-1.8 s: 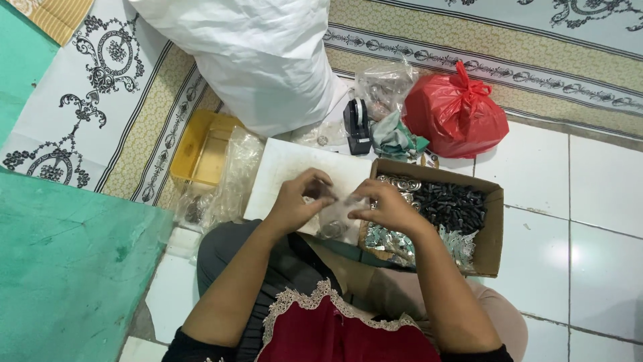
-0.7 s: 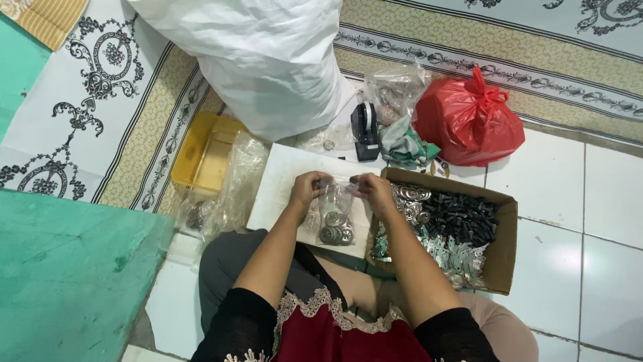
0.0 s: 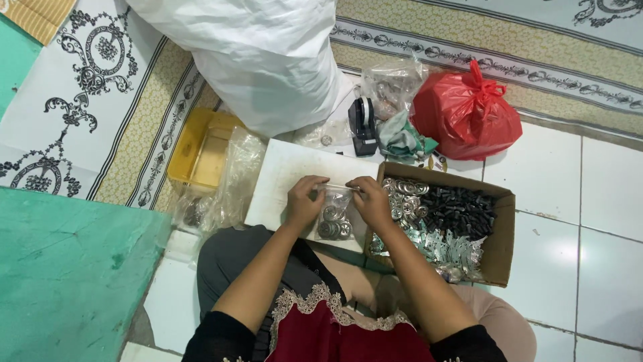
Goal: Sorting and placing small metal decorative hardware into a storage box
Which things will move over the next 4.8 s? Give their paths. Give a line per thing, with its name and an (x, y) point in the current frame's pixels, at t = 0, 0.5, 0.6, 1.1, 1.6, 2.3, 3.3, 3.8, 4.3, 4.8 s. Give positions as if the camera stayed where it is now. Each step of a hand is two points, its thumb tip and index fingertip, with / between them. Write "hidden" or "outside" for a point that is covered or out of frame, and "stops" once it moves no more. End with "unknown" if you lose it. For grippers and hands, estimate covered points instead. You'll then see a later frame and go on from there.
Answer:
left hand: (324, 191)/(329, 179) (332, 209)/(337, 197) (335, 214)/(337, 197) (330, 209)/(329, 188) (335, 213)/(337, 194) (335, 211)/(336, 194) (335, 210)/(338, 194) (335, 209)/(337, 190) (335, 205)/(318, 172) (350, 215)/(348, 196)
right hand: (353, 193)/(348, 185) (344, 213)/(339, 199) (341, 218)/(337, 199) (341, 214)/(345, 190) (339, 216)/(338, 198) (339, 214)/(337, 198) (338, 212)/(336, 197) (339, 211)/(337, 195) (346, 189)/(345, 184) (342, 181)/(344, 173)

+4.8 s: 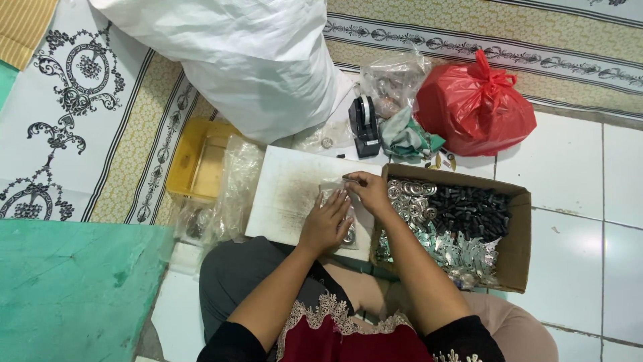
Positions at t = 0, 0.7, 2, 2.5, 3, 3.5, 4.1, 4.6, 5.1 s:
left hand: (354, 221)/(351, 201) (334, 210)/(337, 196) (334, 211)/(333, 206) (333, 211)/(333, 207) (333, 213)/(333, 208) (324, 203)/(324, 184) stops
right hand: (345, 184)/(347, 176) (350, 210)/(340, 201) (372, 137)/(381, 124) (375, 146)/(391, 135) (379, 158)/(385, 152) (353, 173)/(373, 152) (340, 204)/(360, 183) (344, 208)/(347, 178) (344, 192)/(359, 166)

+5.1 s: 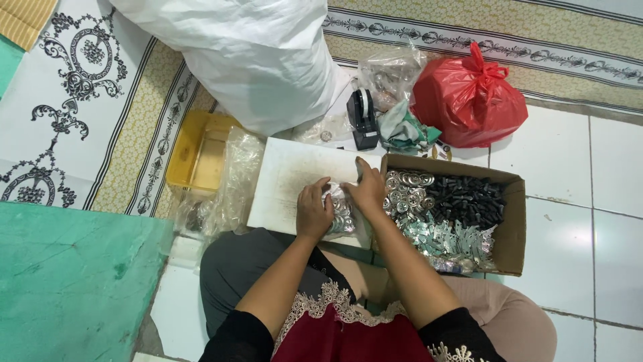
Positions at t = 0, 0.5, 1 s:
left hand: (328, 195)/(328, 179) (337, 202)/(331, 194) (318, 196)/(322, 189)
right hand: (343, 185)/(358, 159) (336, 227)/(358, 200) (348, 205)/(351, 202)

